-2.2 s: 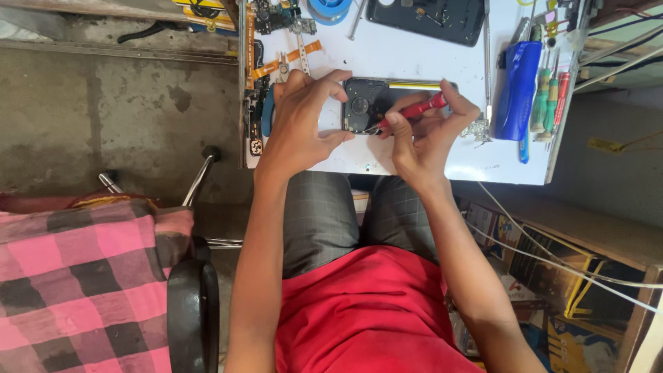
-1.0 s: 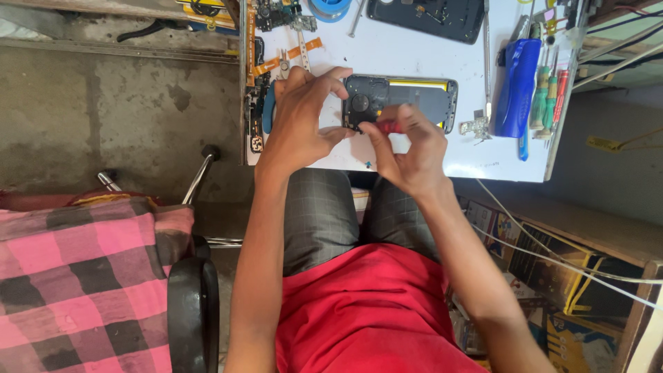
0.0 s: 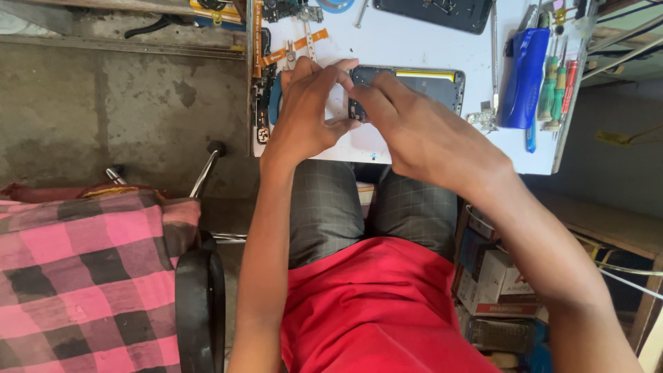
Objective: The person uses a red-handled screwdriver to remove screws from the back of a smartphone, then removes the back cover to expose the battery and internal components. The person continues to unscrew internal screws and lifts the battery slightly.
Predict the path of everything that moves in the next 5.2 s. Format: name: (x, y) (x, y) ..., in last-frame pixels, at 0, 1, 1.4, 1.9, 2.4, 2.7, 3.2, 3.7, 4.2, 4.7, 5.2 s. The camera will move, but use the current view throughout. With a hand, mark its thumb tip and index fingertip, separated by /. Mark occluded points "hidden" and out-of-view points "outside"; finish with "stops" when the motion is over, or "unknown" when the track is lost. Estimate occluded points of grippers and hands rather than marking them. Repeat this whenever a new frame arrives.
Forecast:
red-handled screwdriver: hidden (374, 116) (367, 118) (384, 110) (398, 103) (407, 99) (495, 21) outside outside (501, 3) (425, 37)
left hand: (355, 129)/(352, 83) (355, 131)/(355, 68) (356, 130)/(356, 65) (356, 130)/(356, 67) (355, 129)/(355, 70) (354, 130)/(353, 64) (351, 130)/(352, 68) (349, 131)/(351, 69) (347, 132)/(348, 77) stops
right hand: (393, 135)/(359, 92) (372, 131)/(371, 87) (370, 123)/(361, 100) (385, 131)/(359, 89) (370, 116)/(374, 95) (397, 106)/(417, 63) (509, 5)/(507, 10) outside outside outside (405, 38)/(447, 6)

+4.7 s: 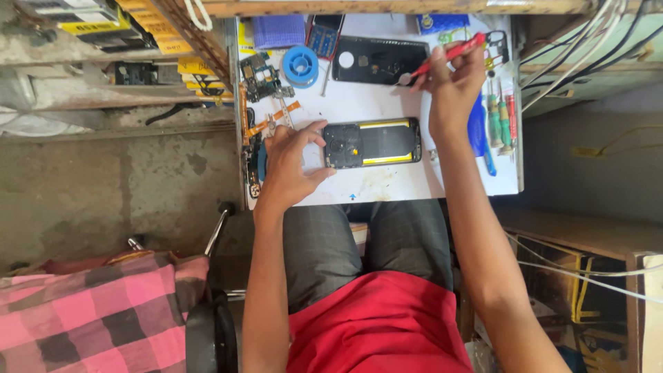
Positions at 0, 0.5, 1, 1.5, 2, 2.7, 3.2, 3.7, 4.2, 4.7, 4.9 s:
red-handled screwdriver: (448, 56) (389, 90) (373, 100) (356, 111) (355, 111) hidden hidden (343, 129) hidden hidden hidden
left hand: (332, 175)/(325, 136) (337, 171)/(327, 135) (343, 168)/(332, 123) (345, 167)/(329, 136) (345, 168)/(329, 136) (342, 167)/(329, 129) (342, 168)/(329, 135) (341, 167)/(328, 136) (341, 168)/(327, 132) (338, 168)/(325, 138) (340, 167)/(328, 133)
right hand: (436, 50)/(446, 53) (373, 94)/(401, 65) (361, 105)/(378, 79) (351, 119)/(359, 99) (346, 121)/(354, 102) (333, 122)/(327, 107) (346, 138)/(336, 94) (339, 143)/(347, 120) (342, 127)/(356, 114) (337, 130)/(339, 119) (338, 133)/(343, 110)

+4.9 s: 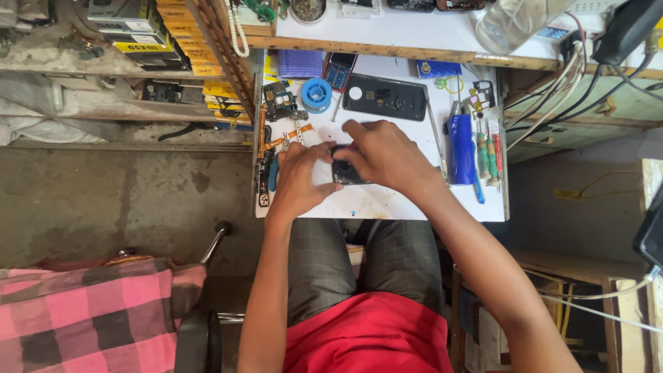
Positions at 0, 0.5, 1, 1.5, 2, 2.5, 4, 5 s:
red-handled screwdriver: hidden (360, 137) (448, 102) (467, 86) (470, 84) (419, 124) (364, 155) hidden
left hand: (341, 190)/(332, 158) (340, 192)/(329, 162) (339, 192)/(335, 151) (339, 193)/(333, 158) (340, 194)/(334, 156) (340, 193)/(335, 152) (343, 192)/(337, 145) (341, 191)/(331, 159)
right hand: (342, 156)/(348, 137) (350, 142)/(349, 125) (446, 101)/(463, 87) (481, 78)/(466, 79) (484, 76)/(473, 70) (416, 120)/(422, 120) (353, 162)/(368, 140) (342, 174)/(327, 151)

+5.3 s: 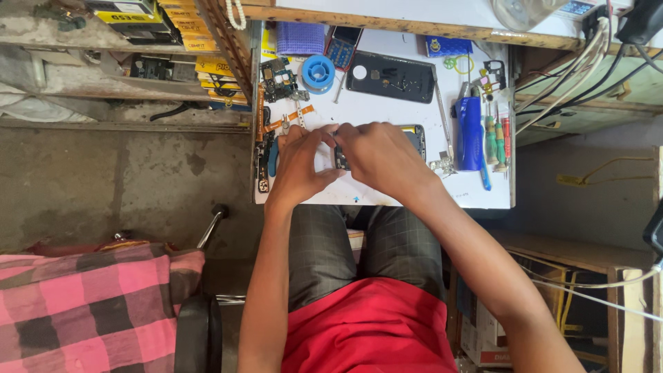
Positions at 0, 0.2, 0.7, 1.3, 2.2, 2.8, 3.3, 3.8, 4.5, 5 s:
red-handled screwdriver: hidden hidden hidden hidden hidden hidden (348, 147) (425, 102) (459, 75) (462, 74)
right hand: (349, 148)/(345, 140) (340, 159)/(352, 146) (342, 156)/(348, 146) (343, 161)/(344, 130) (350, 160)/(329, 133) (353, 159)/(343, 133) (347, 142)/(349, 137) (422, 101)/(444, 83) (483, 56)/(464, 68) (483, 58)/(476, 55)

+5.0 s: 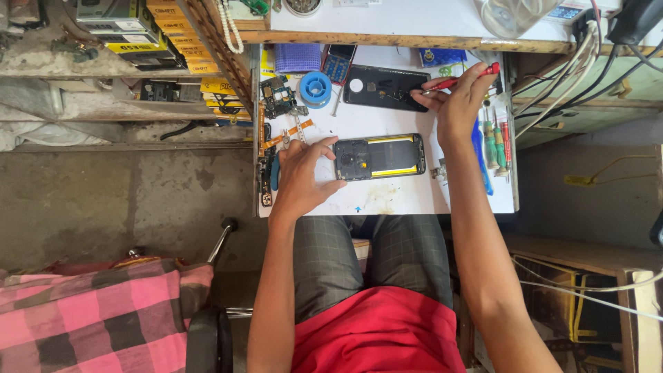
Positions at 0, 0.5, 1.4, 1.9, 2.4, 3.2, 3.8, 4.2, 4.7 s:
red-handled screwdriver: (460, 80) (447, 94) (446, 153) (440, 163) (420, 142) (371, 127) hidden hidden hidden
right hand: (480, 64)/(474, 61) (454, 73)/(450, 83) (461, 128)/(462, 117) (422, 181)/(428, 135) (413, 136)/(420, 110) (370, 119)/(384, 111) (333, 144)/(351, 134) (344, 140)/(335, 116) (338, 128)/(337, 110)

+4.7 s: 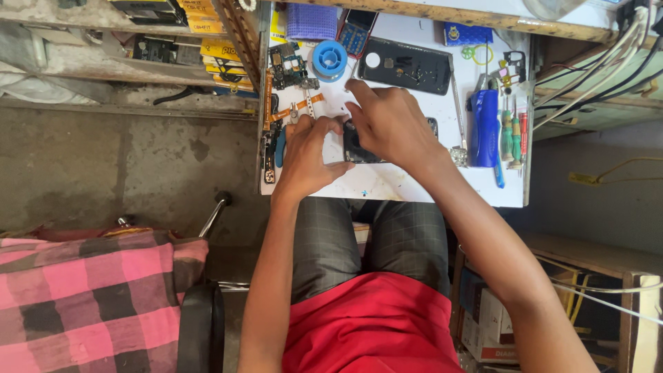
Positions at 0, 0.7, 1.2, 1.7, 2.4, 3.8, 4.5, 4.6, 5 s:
red-handled screwdriver: hidden hidden hidden hidden hidden (408, 96) (472, 70) (477, 67) (486, 63)
right hand: (348, 107)/(350, 86) (340, 117)/(366, 105) (354, 127)/(352, 92) (345, 132)/(352, 103) (351, 112)/(360, 103) (408, 93)/(427, 69) (493, 61)/(477, 60) (492, 58)/(478, 57) (502, 54)/(487, 52)

